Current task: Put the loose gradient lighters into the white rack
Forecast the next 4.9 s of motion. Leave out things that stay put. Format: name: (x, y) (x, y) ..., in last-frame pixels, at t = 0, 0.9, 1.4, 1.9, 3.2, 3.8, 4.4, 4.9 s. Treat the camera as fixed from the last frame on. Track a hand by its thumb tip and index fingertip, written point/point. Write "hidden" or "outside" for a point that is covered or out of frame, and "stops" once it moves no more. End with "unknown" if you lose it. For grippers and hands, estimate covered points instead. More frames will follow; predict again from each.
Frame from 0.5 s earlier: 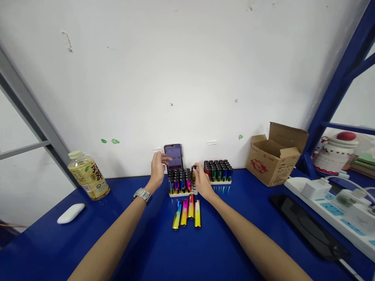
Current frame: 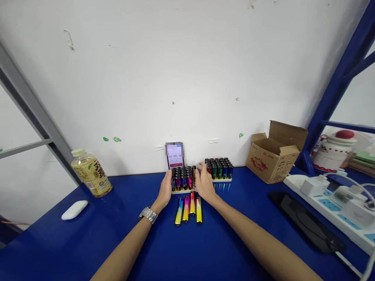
yellow-silver gradient lighter: (199, 210) (200, 177) (203, 176) hidden (195, 173) stops
red-yellow gradient lighter: (192, 203) (192, 203) (192, 203) (192, 203) (192, 203) (192, 196) (203, 181) (201, 185)
right hand: (197, 170)/(196, 164) (199, 174)/(200, 178) (199, 175)/(206, 183) (200, 171)/(198, 179) (197, 177)/(197, 177) (189, 202)/(193, 199) (194, 180)/(206, 189) (196, 189)/(206, 192)

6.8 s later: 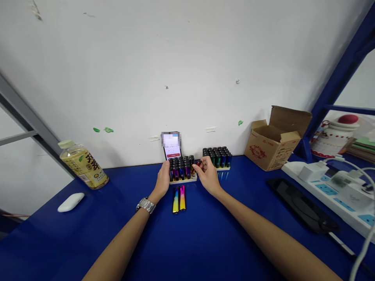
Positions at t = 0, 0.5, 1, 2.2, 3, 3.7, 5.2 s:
pink-yellow gradient lighter: (182, 197) (182, 197) (184, 193) (200, 172) (200, 168) (196, 166) (178, 193)
right hand: (194, 164)/(200, 164) (195, 167)/(193, 165) (182, 197)/(192, 197) (192, 174)/(204, 182) (196, 166)/(201, 179) (196, 165)/(194, 171) (185, 198)/(183, 194)

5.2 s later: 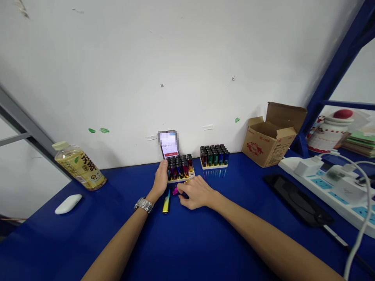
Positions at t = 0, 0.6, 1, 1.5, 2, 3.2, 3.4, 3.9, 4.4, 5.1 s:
pink-yellow gradient lighter: (176, 191) (178, 184) (196, 164) (198, 161) (193, 164) (191, 166) stops
blue-yellow gradient lighter: (166, 201) (166, 201) (166, 201) (166, 201) (166, 201) (172, 190) (174, 186) (195, 161) (198, 169) (199, 169)
right hand: (183, 196)/(181, 193) (177, 188)/(179, 186) (200, 159)/(197, 162) (197, 160)/(195, 157) (190, 164)/(194, 164) (173, 197)/(171, 193) (175, 190)/(167, 184) (193, 163)/(194, 165) (195, 161)/(197, 171) (199, 161)/(201, 174)

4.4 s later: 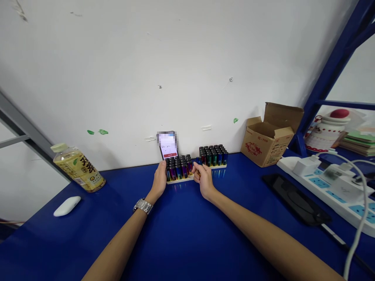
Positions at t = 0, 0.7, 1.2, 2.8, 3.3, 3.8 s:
white rack of gradient lighters: (179, 170) (180, 170) (180, 170) (180, 170) (180, 169) (188, 177)
right hand: (194, 161)/(196, 172) (198, 162)/(200, 175) (196, 164)/(198, 174) (195, 166)/(194, 172) (186, 178)/(188, 154) (196, 180)/(194, 165)

